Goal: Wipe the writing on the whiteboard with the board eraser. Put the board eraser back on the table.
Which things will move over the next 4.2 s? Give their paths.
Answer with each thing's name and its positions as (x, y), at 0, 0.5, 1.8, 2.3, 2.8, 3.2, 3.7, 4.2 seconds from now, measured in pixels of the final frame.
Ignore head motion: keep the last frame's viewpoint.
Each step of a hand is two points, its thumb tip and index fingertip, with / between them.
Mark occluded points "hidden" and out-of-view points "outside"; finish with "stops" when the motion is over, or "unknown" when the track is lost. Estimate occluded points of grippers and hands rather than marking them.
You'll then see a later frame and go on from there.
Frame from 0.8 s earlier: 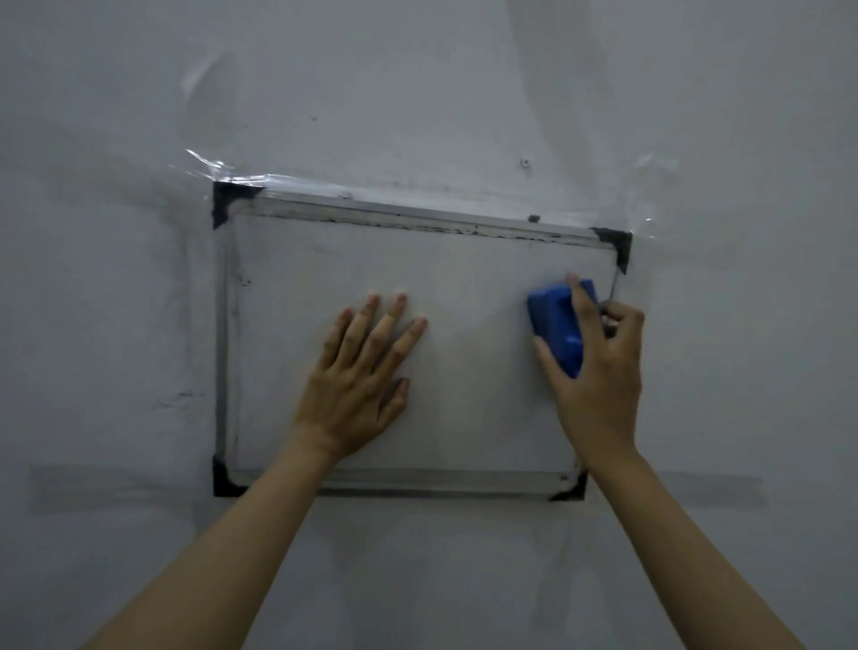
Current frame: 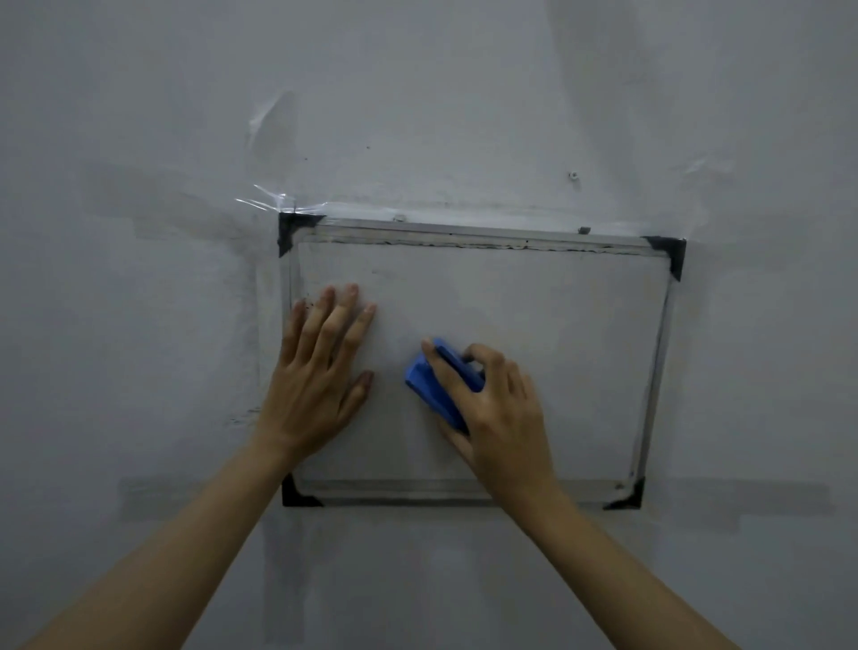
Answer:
blue board eraser: (445, 383) (426, 365) (379, 357) (414, 413) (288, 610) outside outside outside
left hand: (370, 361)/(365, 302) (371, 362)/(359, 299) (355, 362)/(339, 294) (333, 384)/(314, 318) (240, 626)/(261, 587) outside outside outside
right hand: (441, 411)/(439, 340) (423, 386)/(422, 317) (377, 375)/(377, 311) (401, 426)/(421, 367) (273, 601)/(340, 534) outside outside outside

